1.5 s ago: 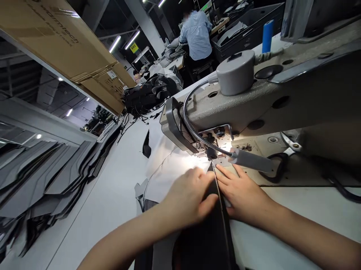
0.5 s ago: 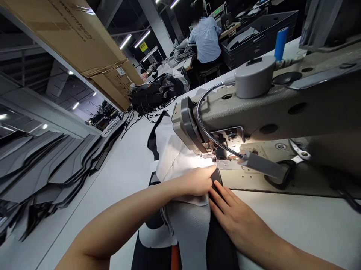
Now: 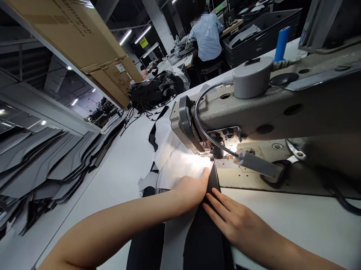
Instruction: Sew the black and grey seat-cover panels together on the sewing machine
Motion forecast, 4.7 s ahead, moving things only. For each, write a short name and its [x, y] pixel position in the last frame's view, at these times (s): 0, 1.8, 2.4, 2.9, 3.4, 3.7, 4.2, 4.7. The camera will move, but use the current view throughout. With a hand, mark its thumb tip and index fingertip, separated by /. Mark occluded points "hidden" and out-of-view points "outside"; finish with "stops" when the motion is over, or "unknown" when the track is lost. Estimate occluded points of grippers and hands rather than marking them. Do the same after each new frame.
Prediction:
black and grey seat-cover panels: [178, 210] [180, 205] [178, 205] [176, 199] [177, 195] [176, 192] [175, 174] [175, 185]
left hand: [199, 190]/[206, 170] [201, 186]/[209, 168] [201, 187]/[206, 168] [199, 177]/[213, 178] [204, 184]/[213, 178] [203, 181]/[211, 171] [204, 177]/[209, 173] [190, 166]/[187, 162]
right hand: [219, 222]/[205, 206] [209, 213]/[200, 199] [205, 213]/[199, 203] [190, 200]/[191, 203] [214, 206]/[203, 200] [219, 208]/[205, 196] [212, 193]/[200, 189] [223, 200]/[200, 185]

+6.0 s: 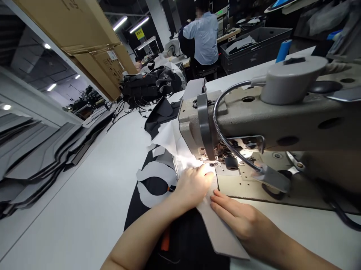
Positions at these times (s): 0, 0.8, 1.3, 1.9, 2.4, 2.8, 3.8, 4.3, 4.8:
black and grey seat-cover panels: [175, 187] [176, 184] [176, 187] [178, 186] [177, 185] [175, 178] [181, 180] [180, 178] [177, 173]
left hand: [204, 179]/[207, 181] [198, 198]/[210, 181] [202, 185]/[208, 182] [205, 182]/[208, 181] [209, 189]/[214, 193] [211, 193]/[219, 184] [217, 195]/[215, 194] [212, 194]/[217, 190] [217, 185]/[216, 183]
right hand: [229, 213]/[211, 204] [216, 204]/[207, 191] [216, 202]/[207, 187] [220, 192]/[218, 190] [219, 214]/[206, 205] [219, 202]/[211, 203] [221, 201]/[221, 201] [222, 214]/[205, 207] [212, 210]/[201, 205]

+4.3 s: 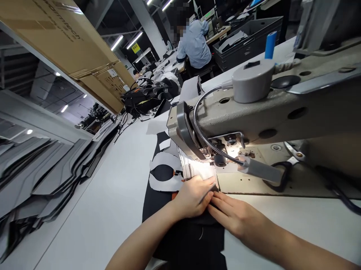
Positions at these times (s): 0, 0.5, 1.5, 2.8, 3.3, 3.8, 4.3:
black and grey seat-cover panels: [180, 180] [178, 176] [176, 166] [174, 162] [174, 160] [173, 163] [173, 164]
left hand: [212, 192]/[218, 188] [216, 184]/[216, 181] [214, 180]/[217, 175] [203, 184]/[211, 187] [209, 179]/[208, 180] [209, 179]/[214, 177] [211, 185]/[213, 183]
right hand: [222, 210]/[207, 206] [213, 208]/[203, 204] [212, 230]/[199, 216] [193, 231]/[189, 206] [212, 187]/[208, 185] [217, 180]/[214, 178] [215, 187]/[215, 189]

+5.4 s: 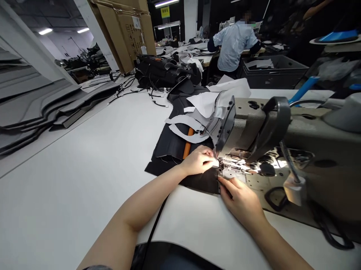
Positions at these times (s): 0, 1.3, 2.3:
black and grey seat-cover panels: [186, 139] [126, 150] [126, 194]
left hand: [215, 161]/[215, 162] [153, 166]/[151, 155] [211, 172]/[217, 165]
right hand: [223, 185]/[219, 178] [223, 187]/[214, 185] [212, 204]/[200, 191]

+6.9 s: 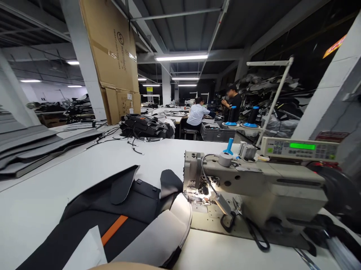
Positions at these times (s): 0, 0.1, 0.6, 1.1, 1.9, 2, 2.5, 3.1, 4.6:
black and grey seat-cover panels: [118, 229] [118, 229] [118, 229] [114, 241] [100, 261] [100, 261] [100, 265] [107, 266] outside
white strip with blue stripes: hidden hidden hidden [210, 244] [204, 269] [201, 268] [200, 266] [201, 262] outside

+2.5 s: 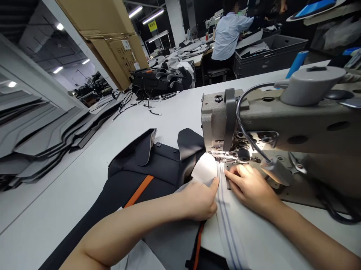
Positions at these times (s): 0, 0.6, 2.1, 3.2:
black and grey seat-cover panels: [141, 204] [146, 205] [153, 209] [158, 200]
white strip with blue stripes: [228, 221] [229, 217] [232, 227] [230, 216]
left hand: [215, 202]/[217, 178] [216, 193]/[217, 172] [219, 208]/[220, 191] [215, 178]/[216, 176]
right hand: [231, 179]/[224, 173] [225, 175]/[216, 164] [225, 176]/[220, 171] [221, 179]/[219, 174]

